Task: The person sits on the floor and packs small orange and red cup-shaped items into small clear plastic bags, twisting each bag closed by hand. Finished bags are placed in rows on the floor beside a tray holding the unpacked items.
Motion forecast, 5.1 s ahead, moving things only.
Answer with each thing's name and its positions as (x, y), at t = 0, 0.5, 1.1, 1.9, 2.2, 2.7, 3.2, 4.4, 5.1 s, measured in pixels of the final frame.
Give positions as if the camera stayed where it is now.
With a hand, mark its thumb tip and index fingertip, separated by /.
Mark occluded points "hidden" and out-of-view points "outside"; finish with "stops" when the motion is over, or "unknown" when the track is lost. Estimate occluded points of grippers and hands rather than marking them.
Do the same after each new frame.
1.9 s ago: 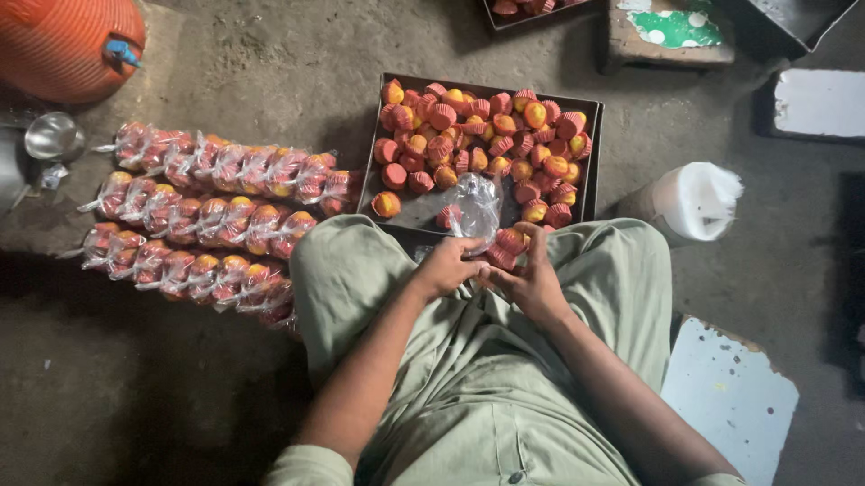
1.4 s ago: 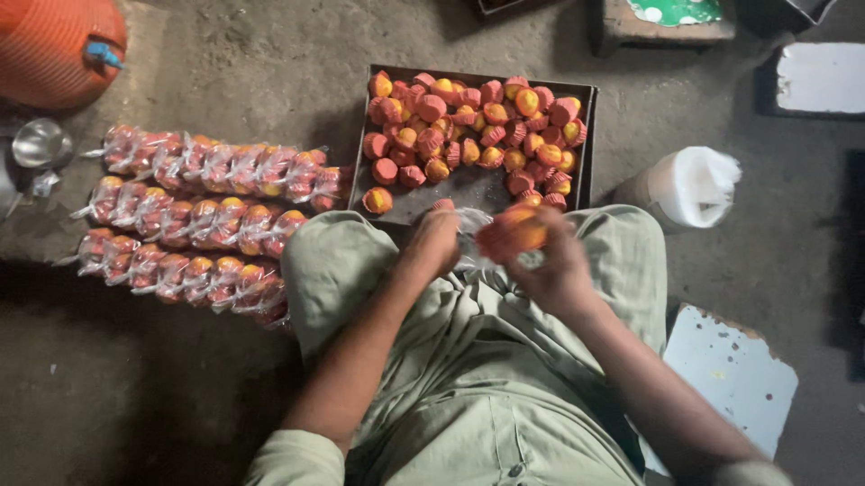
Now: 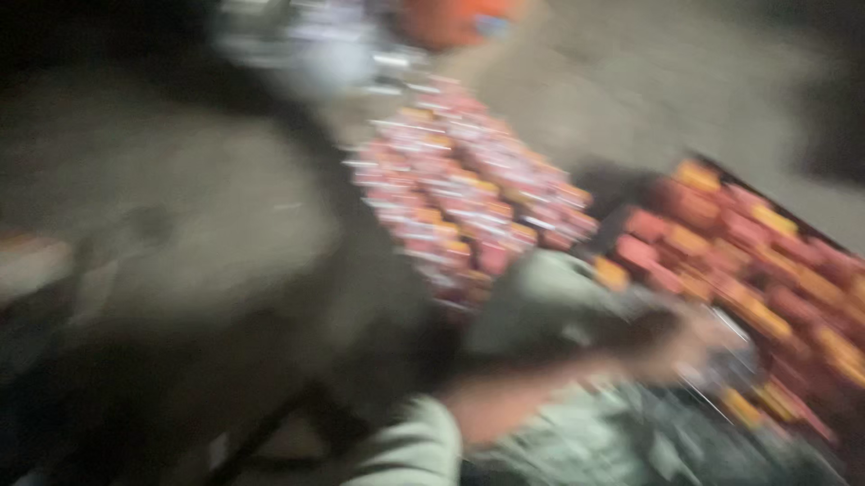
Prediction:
clear plastic bag: (723, 354) (725, 294) (718, 288) (720, 333) (762, 402) outside outside outside outside
handful of cupcakes in red liners: hidden (724, 295) (716, 288) (717, 335) hidden hidden hidden hidden hidden
handful of cupcakes in red liners: hidden outside (810, 384) (859, 414) (831, 437) hidden hidden hidden hidden
left hand: (715, 371)/(753, 336) (684, 282)/(727, 265) (679, 277)/(720, 259) (689, 317)/(730, 310) (748, 390)/(807, 380) outside outside outside outside
right hand: (826, 382)/(828, 378) (864, 405)/outside (789, 389)/(828, 366) (830, 405)/outside (792, 455)/(854, 431) outside outside outside outside

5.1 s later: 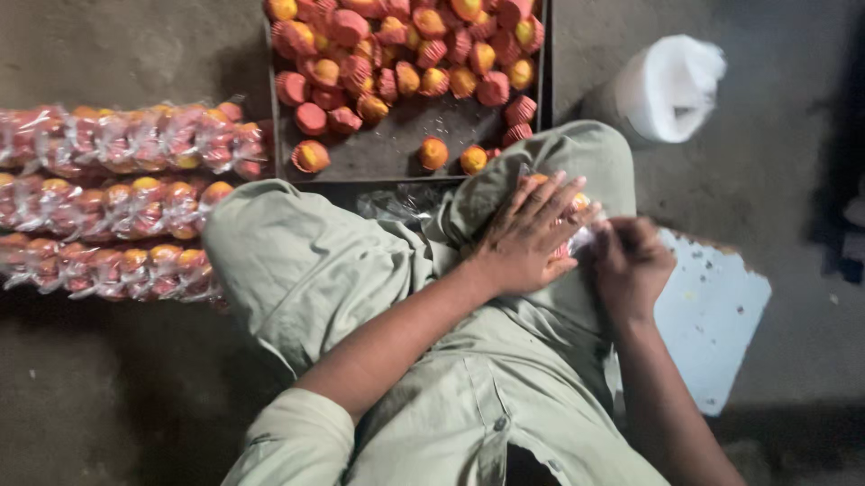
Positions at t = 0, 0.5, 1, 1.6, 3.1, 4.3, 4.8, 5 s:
clear plastic bag: (565, 219) (527, 214) (106, 283) (239, 291) hidden hidden hidden hidden
clear plastic bag: hidden hidden hidden hidden (452, 224) (429, 180) (305, 55) (343, 44)
left hand: (571, 265)/(594, 209) (548, 258)/(565, 242) (28, 326)/(35, 320) (234, 296)/(237, 289) (401, 175)/(405, 184) (415, 165)/(414, 161) (364, 117)/(321, 63) (362, 106)/(335, 68)
right hand: (604, 228)/(607, 227) (574, 261)/(551, 239) (486, 207)/(483, 182) (422, 221)/(419, 215) (469, 176)/(465, 172) (450, 205)/(436, 170) (421, 97)/(420, 66) (415, 99)/(414, 66)

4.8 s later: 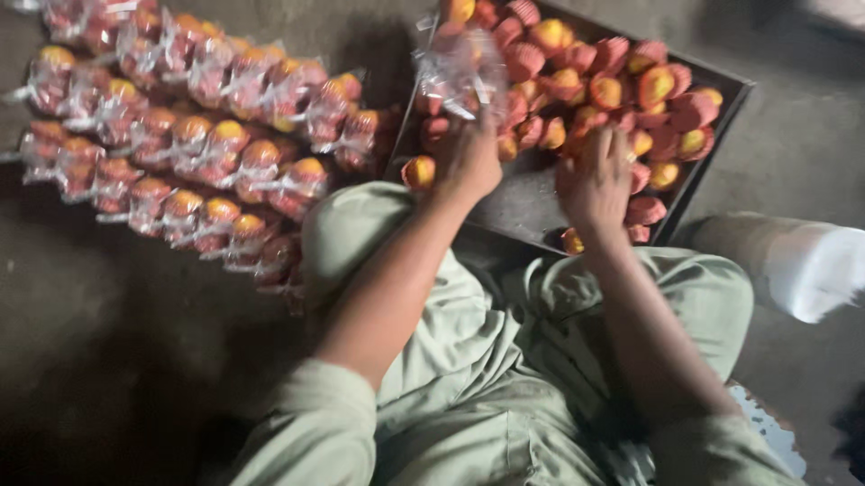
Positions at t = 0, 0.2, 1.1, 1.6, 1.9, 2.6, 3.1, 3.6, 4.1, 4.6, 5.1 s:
clear plastic bag: (462, 70) (507, 76) (532, 185) (539, 198) (541, 255) (542, 205) (544, 148) stops
handful of cupcakes in red liners: (584, 142) (575, 149) (575, 263) (598, 284) (611, 324) (571, 223) (543, 151) (539, 138) (538, 146) stops
handful of cupcakes in red liners: hidden hidden hidden hidden hidden hidden (703, 113) (692, 128) (706, 147) (682, 141) (696, 132)
left hand: (489, 154)/(477, 87) (493, 143)/(487, 97) (541, 266)/(550, 239) (547, 228)/(563, 238) (512, 253)/(529, 237) (596, 278)/(636, 272) (518, 153)/(558, 124) (501, 137)/(530, 108) (502, 143)/(530, 119) (498, 140)/(524, 117) (501, 142)/(532, 112)
right hand: (567, 168)/(587, 144) (556, 164)/(576, 136) (586, 286)/(617, 256) (578, 299)/(643, 262) (589, 342)/(639, 330) (569, 276)/(559, 268) (706, 123)/(722, 87) (685, 143)/(706, 128) (696, 157)/(733, 139) (671, 145)/(707, 122) (685, 144)/(726, 126)

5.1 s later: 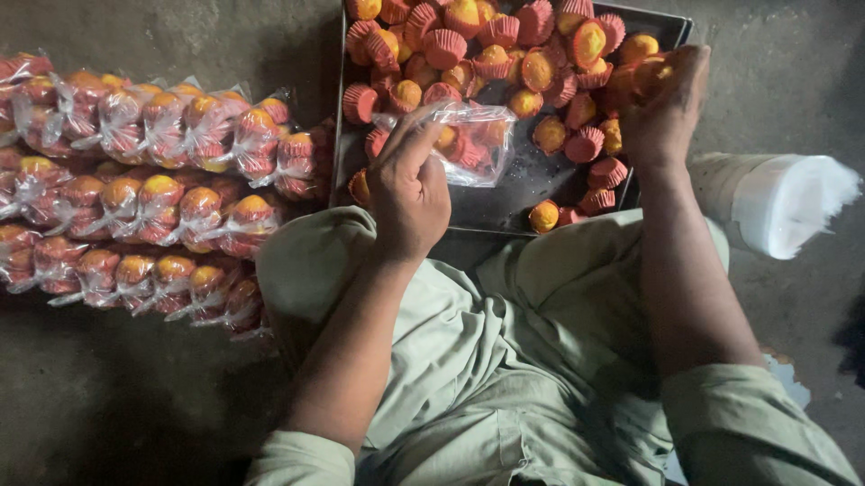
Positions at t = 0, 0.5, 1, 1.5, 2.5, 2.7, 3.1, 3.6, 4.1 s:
clear plastic bag: (462, 143) (462, 144) (459, 150) (507, 204) (635, 345) (639, 346) (643, 318) (587, 336) (561, 343)
handful of cupcakes in red liners: (461, 144) (461, 144) (459, 150) (508, 208) hidden hidden hidden hidden hidden
handful of cupcakes in red liners: (641, 81) (634, 91) (630, 86) (621, 196) hidden hidden hidden hidden hidden
left hand: (424, 148)/(446, 111) (425, 148)/(447, 111) (424, 149)/(442, 118) (476, 204)/(511, 162) (743, 438)/(796, 446) (746, 441)/(778, 443) (679, 408)/(681, 400) (556, 361)/(564, 334) (535, 365)/(555, 376)
right hand: (632, 95)/(668, 69) (633, 91)/(655, 62) (616, 108)/(651, 59) (589, 223)/(668, 178) (651, 372)/(656, 348) (654, 397)/(662, 367) (675, 440)/(678, 425) (602, 374)/(610, 354) (618, 411)/(611, 370)

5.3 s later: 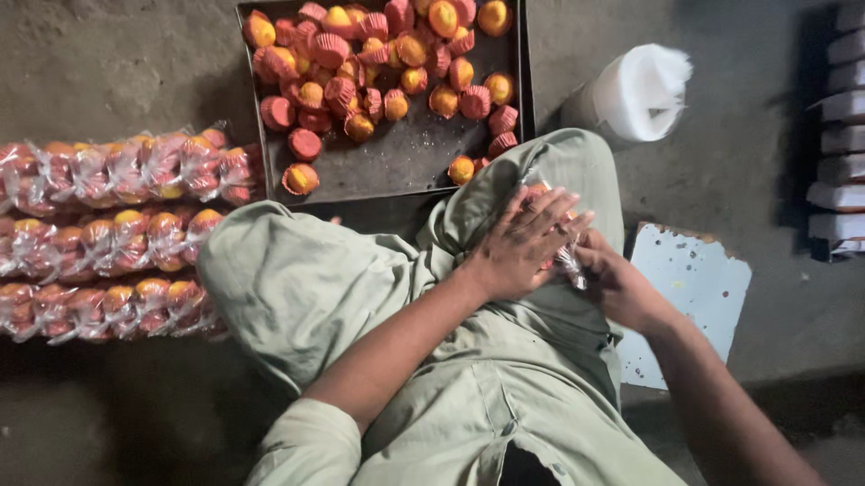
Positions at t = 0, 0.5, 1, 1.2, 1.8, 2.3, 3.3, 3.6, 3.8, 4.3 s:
clear plastic bag: (551, 223) (542, 214) (156, 294) (92, 375) (36, 376) (21, 384) (26, 379) stops
clear plastic bag: hidden hidden hidden hidden hidden hidden hidden (662, 107) (683, 90) (381, 199)
left hand: (559, 270)/(585, 218) (562, 259)/(568, 265) (79, 320)/(92, 312) (29, 398)/(51, 389) outside outside (360, 244)/(345, 237) (371, 240)/(359, 234) (373, 247)/(361, 241) (321, 188)/(319, 187)
right hand: (571, 293)/(552, 258) (585, 235)/(589, 216) (576, 179)/(571, 193) (573, 178)/(569, 188) (613, 182)/(602, 187) (569, 205)/(580, 201) (655, 109)/(656, 100) (635, 116)/(656, 121) (686, 89)/(686, 118) (468, 208)/(473, 208)

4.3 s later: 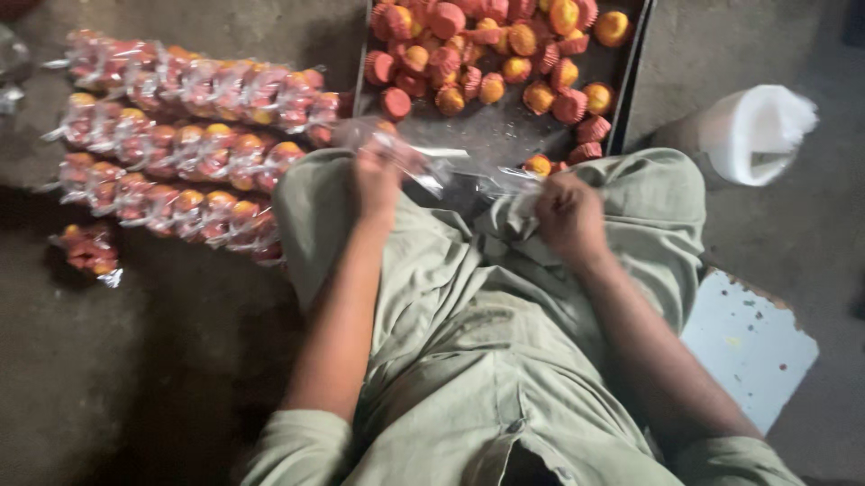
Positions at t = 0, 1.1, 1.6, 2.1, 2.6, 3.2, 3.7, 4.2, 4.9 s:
clear plastic bag: (459, 173) (482, 182) (486, 145) (476, 188) (478, 178) (517, 186) (463, 58) (488, 72) (469, 88)
handful of cupcakes in red liners: hidden (587, 138) (587, 138) (587, 138) (587, 138) (587, 138) (569, 154) (523, 153) (489, 139)
left hand: (406, 148)/(404, 147) (480, 206)/(481, 207) (457, 144)/(459, 145) (485, 178)/(461, 176) (452, 156)/(442, 159) (502, 182)/(502, 159) (458, 109)/(439, 58) (476, 116)/(457, 68) (453, 129)/(445, 71)
right hand: (542, 204)/(547, 205) (500, 199)/(493, 159) (521, 164)/(527, 162) (493, 199)/(503, 199) (524, 175)/(526, 164) (518, 220)/(507, 177) (564, 149)/(583, 111) (524, 139)/(538, 135) (473, 157)/(482, 147)

